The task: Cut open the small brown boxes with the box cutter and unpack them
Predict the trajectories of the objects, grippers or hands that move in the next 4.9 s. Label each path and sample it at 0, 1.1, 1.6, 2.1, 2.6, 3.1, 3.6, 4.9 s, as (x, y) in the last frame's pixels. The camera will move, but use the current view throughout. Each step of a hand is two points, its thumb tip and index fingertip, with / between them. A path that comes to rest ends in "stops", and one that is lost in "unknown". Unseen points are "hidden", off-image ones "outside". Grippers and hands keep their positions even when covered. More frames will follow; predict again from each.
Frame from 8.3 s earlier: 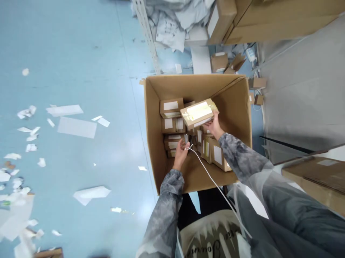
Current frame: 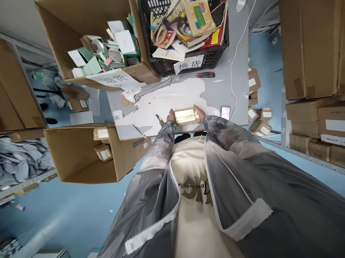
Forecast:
small brown taped box with white labels: (187, 116) (190, 119) (192, 119) (192, 119) (192, 119) (192, 121) (188, 116) (184, 115)
yellow and black box cutter: (160, 120) (160, 120) (160, 120) (160, 120) (162, 122) (172, 125) (171, 120) (169, 121)
left hand: (175, 113)/(172, 114) (181, 125)/(179, 122) (188, 129)/(179, 120) (184, 134)/(183, 127) (167, 123)/(159, 124) (179, 122)/(177, 122) (179, 118)/(177, 116) (172, 123)/(172, 117)

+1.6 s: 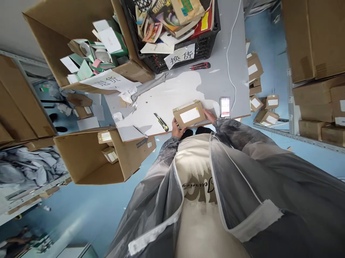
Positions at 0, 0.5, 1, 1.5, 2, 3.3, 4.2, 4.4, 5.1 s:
small brown taped box with white labels: (189, 115) (191, 114) (191, 115) (190, 116) (186, 112) (182, 111) (180, 111) (179, 111) (184, 112)
yellow and black box cutter: (161, 122) (161, 122) (160, 120) (170, 122) (168, 117) (166, 119) (170, 124) stops
left hand: (187, 125)/(177, 117) (184, 130)/(182, 124) (166, 121)/(158, 123) (177, 119)/(175, 119) (177, 115)/(174, 113) (170, 120)/(169, 115) (172, 128)/(171, 123) stops

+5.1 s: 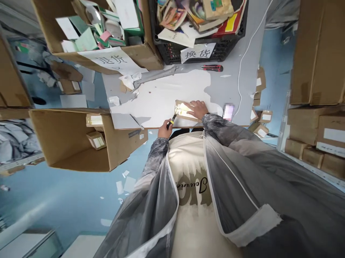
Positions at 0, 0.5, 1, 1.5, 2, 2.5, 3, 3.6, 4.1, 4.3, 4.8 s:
yellow and black box cutter: (171, 122) (172, 113) (175, 111) (174, 118) (168, 115) (185, 111) (190, 111) (181, 109) (167, 108) (169, 109) (173, 113)
left hand: (171, 124)/(170, 119) (172, 115)/(172, 111) (174, 113)/(173, 107) (172, 120)/(173, 115) (167, 119)/(168, 113) (180, 114)/(185, 110) (187, 114)/(191, 111) (177, 115)/(183, 110) (164, 112)/(168, 108) (166, 113)/(171, 110) (172, 118)/(175, 111)
right hand: (185, 111)/(184, 102) (188, 109)/(190, 97) (191, 108)/(193, 98) (193, 109)/(195, 99) (192, 109)/(198, 98) (194, 116)/(197, 116) (192, 116)/(193, 115) (193, 117)/(194, 113) (194, 116)/(199, 112) (191, 115)/(193, 102) (187, 107)/(191, 99)

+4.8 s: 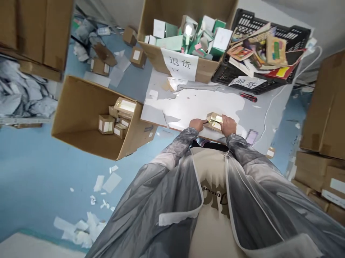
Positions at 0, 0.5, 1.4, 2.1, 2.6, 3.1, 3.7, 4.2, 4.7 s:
small brown taped box with white labels: (217, 122) (215, 123) (216, 124) (219, 127) (222, 125) (224, 126) (223, 127) (232, 118) (233, 116)
yellow and black box cutter: (205, 122) (206, 123) (205, 121) (205, 134) (205, 130) (206, 130) (208, 131) (211, 130) (212, 121)
left hand: (204, 127)/(207, 121) (203, 126)/(205, 122) (203, 124)/(205, 121) (203, 136)/(205, 133) (203, 133)/(204, 129) (204, 133)/(204, 129) (209, 132)/(203, 129) (213, 131)/(205, 128) (213, 124)/(209, 120)
right hand: (220, 121)/(222, 115) (220, 118)/(221, 116) (219, 123)/(222, 119) (220, 116)/(222, 116) (219, 133)/(219, 125) (222, 132)/(220, 129) (218, 132)/(220, 127) (230, 108)/(225, 111) (225, 120)/(224, 120)

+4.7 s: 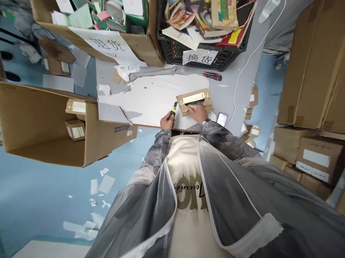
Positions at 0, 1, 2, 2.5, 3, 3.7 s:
small brown taped box with white labels: (194, 102) (187, 101) (190, 104) (192, 107) (191, 109) (188, 110)
yellow and black box cutter: (172, 111) (172, 103) (174, 113) (158, 107) (157, 101) (156, 103)
left hand: (174, 114)/(173, 110) (173, 107)/(174, 103) (175, 118)/(176, 114) (159, 114)/(156, 107) (160, 105)/(156, 104) unknown
right hand: (186, 108)/(186, 108) (191, 103)/(187, 92) (191, 94)/(200, 97) (202, 100)/(211, 89) (202, 106)/(202, 101) (200, 104)/(202, 102)

